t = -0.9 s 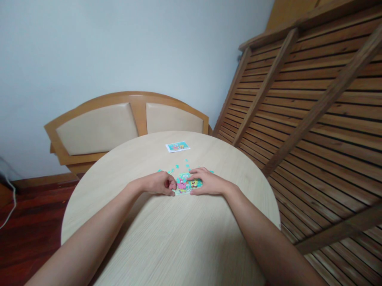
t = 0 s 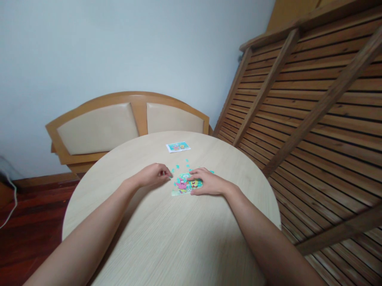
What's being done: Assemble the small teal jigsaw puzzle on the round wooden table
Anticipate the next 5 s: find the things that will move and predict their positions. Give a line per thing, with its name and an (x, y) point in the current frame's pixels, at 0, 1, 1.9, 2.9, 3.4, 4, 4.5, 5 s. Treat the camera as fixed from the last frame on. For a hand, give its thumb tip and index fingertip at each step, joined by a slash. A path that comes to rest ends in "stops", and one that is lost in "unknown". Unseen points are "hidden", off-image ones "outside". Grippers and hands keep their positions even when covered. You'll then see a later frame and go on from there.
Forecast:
small teal puzzle piece: hidden (157, 170) (157, 171) (171, 184) (175, 189) stops
left hand: (169, 179)/(170, 179) (154, 169)/(156, 166) (157, 172)/(156, 174) (168, 184)/(168, 186) (171, 187)/(171, 190) (172, 186)/(170, 188) (154, 173)/(152, 174) (155, 177)/(155, 178)
right hand: (192, 196)/(187, 181) (210, 174)/(207, 172) (209, 173)/(206, 173) (195, 177)/(193, 175) (184, 195)/(181, 192) (182, 197)/(178, 194) (195, 179)/(191, 178) (201, 171)/(198, 171)

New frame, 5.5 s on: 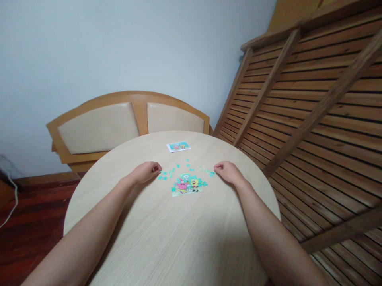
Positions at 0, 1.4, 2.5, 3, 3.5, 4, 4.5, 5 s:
pale green puzzle piece: (201, 169) (201, 169) (201, 170) (204, 181) (203, 184) (203, 188) stops
left hand: (160, 172)/(160, 172) (171, 175)/(172, 170) (173, 185)/(174, 170) (181, 193)/(186, 181) stops
right hand: (216, 169)/(214, 169) (203, 171)/(198, 170) (202, 173)/(199, 172) (203, 182)/(205, 179) (203, 186)/(203, 183) (202, 190)/(203, 188) stops

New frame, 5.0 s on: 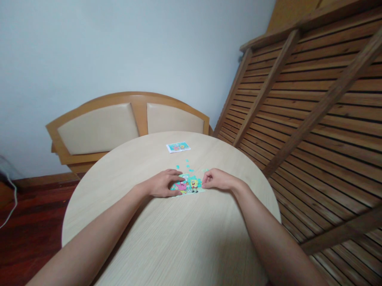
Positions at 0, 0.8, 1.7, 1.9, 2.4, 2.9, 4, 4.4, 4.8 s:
light teal puzzle piece: hidden hidden hidden hidden (205, 174) (204, 176) (204, 184) (205, 185) (202, 187)
left hand: (181, 194)/(186, 181) (174, 181)/(176, 172) (177, 188)/(179, 175) (177, 189)/(179, 176) (177, 190)/(179, 177) (177, 189)/(179, 176) (195, 206)/(203, 188) (200, 208)/(205, 189) (200, 205)/(204, 189)
right hand: (202, 188)/(203, 187) (204, 173)/(203, 170) (206, 174)/(203, 175) (205, 176)/(203, 174) (206, 176)/(205, 174) (205, 178)/(205, 175) (207, 188)/(203, 182) (209, 188)/(204, 182) (203, 180)/(200, 180)

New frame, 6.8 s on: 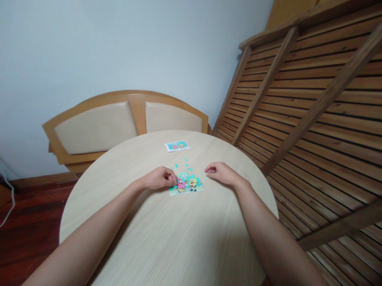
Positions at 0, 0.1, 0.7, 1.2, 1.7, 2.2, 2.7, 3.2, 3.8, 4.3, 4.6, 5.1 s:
pale green edge puzzle piece: hidden hidden (206, 174) (206, 177) (205, 178) (206, 182) (205, 186) stops
left hand: (176, 185)/(175, 186) (175, 186)/(174, 187) (176, 187)/(175, 189) (176, 188)/(174, 189) (175, 187)/(175, 184) (185, 194)/(193, 184) (185, 194)/(191, 186) stops
right hand: (207, 175)/(205, 173) (207, 175)/(205, 173) (208, 176)/(205, 175) (208, 179)/(207, 178) (210, 181)/(205, 178) (209, 184)/(206, 182) (208, 186)/(204, 186) (209, 176)/(208, 175) (212, 172)/(209, 170) (214, 175)/(213, 173) stops

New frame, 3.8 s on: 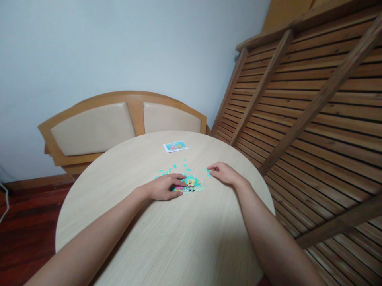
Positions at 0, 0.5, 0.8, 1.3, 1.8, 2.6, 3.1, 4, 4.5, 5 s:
teal edge puzzle piece: (208, 175) (208, 175) (210, 174) (209, 175) (202, 181) stops
right hand: (210, 173)/(207, 170) (212, 175)/(211, 174) (213, 176)/(209, 171) (213, 177)/(209, 173) (201, 181)/(201, 180) (200, 183)/(200, 183) (202, 181)/(201, 181) (208, 178)/(208, 176) stops

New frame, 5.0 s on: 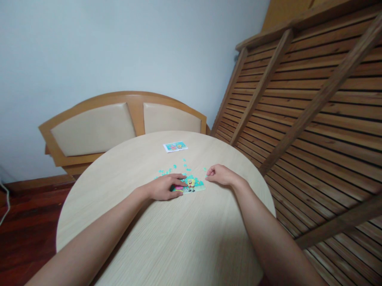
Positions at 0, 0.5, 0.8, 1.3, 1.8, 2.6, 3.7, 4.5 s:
teal white-backed puzzle piece: (207, 177) (202, 176) (201, 175) (199, 176) (197, 176) (195, 174) (202, 180) (185, 176)
left hand: (182, 195)/(188, 188) (182, 196)/(189, 188) (183, 196)/(190, 188) (184, 198)/(193, 190) (185, 198)/(193, 191) (186, 199)/(194, 192) (183, 197)/(190, 190) (185, 179)/(185, 178)
right hand: (206, 180)/(208, 178) (202, 176)/(202, 176) (202, 176)/(201, 176) (200, 176)/(199, 176) (197, 176)/(197, 176) (195, 174)/(194, 175) (202, 180)/(202, 181) (186, 176)/(186, 176)

